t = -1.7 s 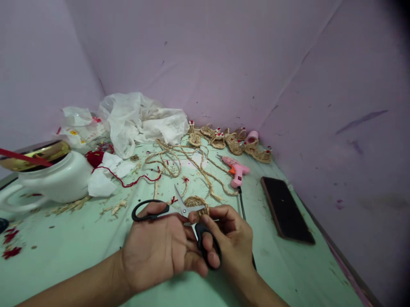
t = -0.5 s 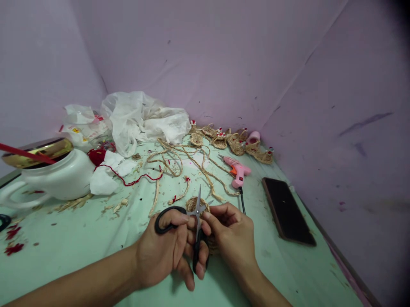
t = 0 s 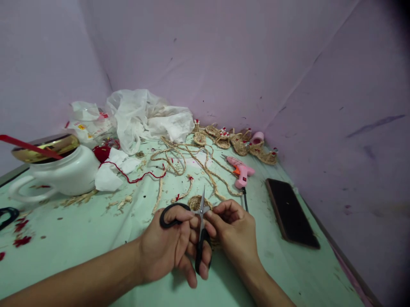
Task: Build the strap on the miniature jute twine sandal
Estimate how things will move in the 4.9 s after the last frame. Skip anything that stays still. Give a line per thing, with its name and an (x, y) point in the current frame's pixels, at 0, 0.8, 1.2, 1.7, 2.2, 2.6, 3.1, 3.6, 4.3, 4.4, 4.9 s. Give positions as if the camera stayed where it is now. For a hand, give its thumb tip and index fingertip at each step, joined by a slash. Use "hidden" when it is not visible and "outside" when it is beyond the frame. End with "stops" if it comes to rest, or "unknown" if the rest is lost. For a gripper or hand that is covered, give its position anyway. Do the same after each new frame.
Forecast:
black-handled scissors: (201, 213) (188, 215) (175, 213) (162, 212) (157, 208) stops
miniature jute sandal sole: (205, 218) (204, 221) (207, 216) (212, 217) (211, 217) (213, 225) (207, 229) (211, 234) (215, 230) (214, 230) (218, 235)
short jute strap with red ties: (186, 190) (186, 190) (186, 190) (186, 190) (195, 177) (218, 204) (218, 205) (214, 206) (211, 203) (211, 204) (207, 218)
left hand: (190, 215)/(211, 234) (191, 222)/(194, 231) unknown
right hand: (207, 210)/(216, 215) (204, 208)/(207, 199) (214, 202)/(216, 195) (214, 202)/(218, 199) (214, 203)/(216, 201) (213, 204)/(215, 204) (211, 211)/(211, 208) (212, 215)/(214, 214) (215, 209)/(215, 208) (216, 206)/(215, 203) (217, 208)/(217, 211)

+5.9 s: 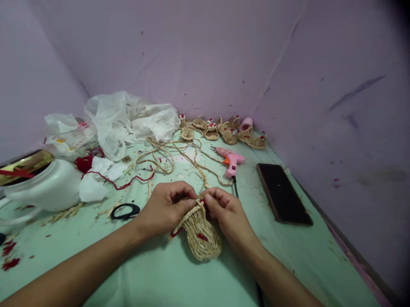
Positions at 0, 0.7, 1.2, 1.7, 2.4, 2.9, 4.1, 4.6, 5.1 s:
miniature jute sandal sole: (201, 232) (198, 223) (199, 221) (200, 221) (201, 223) (203, 218) (196, 212) (195, 212) (198, 215)
short jute strap with red ties: (187, 217) (197, 224) (189, 208) (198, 200) (195, 205) (198, 196) (197, 192) (197, 188) (199, 201)
left hand: (197, 202)/(196, 204) (199, 200)/(197, 194) (194, 192)/(191, 195) (194, 203)/(190, 213) (197, 204)/(194, 214) (195, 193)/(189, 203) (183, 195)/(184, 200) (185, 190)/(187, 194) (193, 207)/(199, 201)
right hand: (204, 193)/(204, 196) (203, 202)/(201, 212) (198, 203)/(197, 204) (201, 205)/(198, 193) (203, 204)/(196, 195) (202, 198)/(201, 190) (201, 196)/(203, 187) (200, 196)/(204, 189) (201, 207)/(202, 189)

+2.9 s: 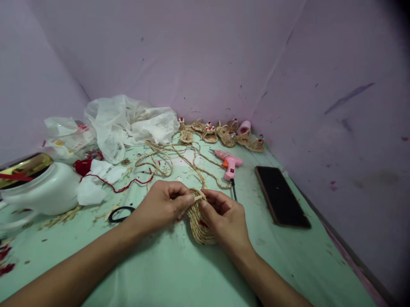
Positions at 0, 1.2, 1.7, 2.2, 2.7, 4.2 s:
miniature jute sandal sole: (201, 222) (194, 215) (193, 215) (197, 219) (197, 225) (194, 212)
left hand: (193, 196)/(187, 206) (181, 198)/(183, 203) (184, 193)/(185, 197) (191, 210)/(197, 204) (194, 208)/(197, 217) (192, 205)/(193, 213)
right hand: (200, 201)/(200, 193) (200, 199)/(201, 190) (198, 199)/(202, 192) (199, 210)/(201, 192) (203, 212)/(200, 209) (201, 210)/(193, 207)

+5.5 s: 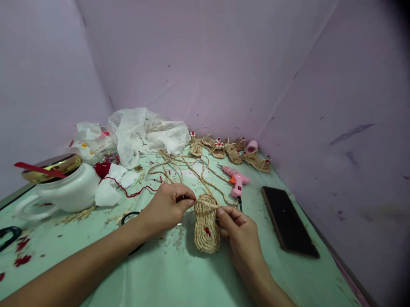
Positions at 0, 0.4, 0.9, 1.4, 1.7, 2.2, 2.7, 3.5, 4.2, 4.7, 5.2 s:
miniature jute sandal sole: (207, 225) (205, 226) (204, 232) (203, 229) (201, 232) (196, 241) (196, 241) (198, 232) (205, 224) stops
short jute strap with red ties: (206, 205) (205, 204) (205, 207) (206, 206) (206, 210) (208, 215) (207, 216) (208, 208) (208, 201) stops
left hand: (193, 203)/(197, 207) (198, 204)/(192, 203) (201, 208)/(194, 209) (199, 208)/(195, 209) (200, 210)/(197, 211) (207, 220)/(205, 217) (208, 223)/(207, 217) (200, 207)/(196, 205) (197, 203)/(193, 202) (199, 207)/(193, 205) (196, 208)/(193, 205)
right hand: (217, 209)/(215, 211) (215, 210)/(213, 214) (211, 213)/(212, 210) (212, 212)/(213, 210) (208, 217)/(210, 208) (209, 218)/(208, 220) (209, 218)/(209, 221) (219, 209)/(214, 203) (218, 211)/(219, 207) stops

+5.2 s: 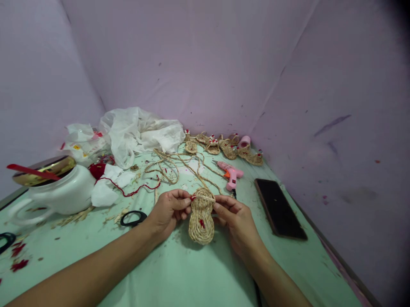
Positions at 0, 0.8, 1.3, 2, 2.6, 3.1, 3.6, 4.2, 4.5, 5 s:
black-handled scissors: (139, 220) (139, 220) (139, 220) (139, 217) (139, 214) (183, 226) (185, 228) (184, 226) (185, 218) (191, 226)
miniature jute sandal sole: (202, 217) (197, 234) (190, 230) (200, 211) (201, 210) (201, 211) (202, 209) (202, 207) (202, 208) (200, 210)
short jute strap with red ties: (203, 197) (204, 209) (204, 214) (216, 205) (216, 203) (212, 216) (213, 221) (203, 225) (198, 230) (197, 235)
left hand: (193, 202)/(189, 199) (204, 216)/(202, 208) (198, 216)/(202, 213) unknown
right hand: (211, 204)/(212, 199) (206, 208)/(207, 212) (213, 201)/(214, 201) (213, 201)/(210, 199) (214, 199)/(212, 195) (210, 205)/(209, 202) (212, 204)/(211, 200) (211, 211)/(210, 206) (211, 215)/(209, 212) (207, 216)/(206, 215)

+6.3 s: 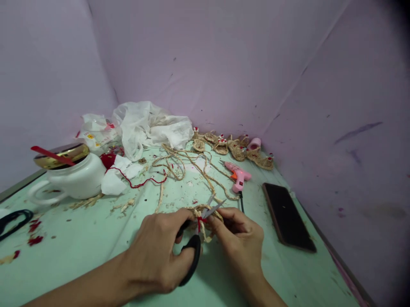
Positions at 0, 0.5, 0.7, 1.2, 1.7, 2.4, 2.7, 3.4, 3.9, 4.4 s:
black-handled scissors: (199, 223) (194, 224) (190, 225) (177, 223) (155, 198) (147, 189) stops
miniature jute sandal sole: (204, 216) (207, 214) (203, 217) (201, 221) (193, 230) (190, 240) (184, 238) (189, 250) (193, 237) (198, 232)
short jute strap with red ties: (202, 227) (223, 215) (214, 220) (219, 214) (208, 208) (206, 226) (204, 230) (212, 255) (207, 237) (201, 241)
left hand: (191, 246)/(192, 240) (185, 247)/(189, 235) (191, 241)/(187, 242) (177, 229)/(179, 238) (151, 205)/(153, 205) (191, 218)/(196, 226) (188, 218)/(193, 225) (195, 228)/(191, 215) (192, 217)/(196, 220) (194, 216)/(194, 227)
right hand: (209, 217)/(210, 215) (218, 209)/(219, 206) (212, 210)/(214, 209) (216, 204)/(219, 199) (205, 208)/(204, 206) (198, 214)/(198, 214) (196, 219)/(197, 219) (199, 231)/(200, 209) (201, 220)/(202, 217) (200, 222)/(199, 219)

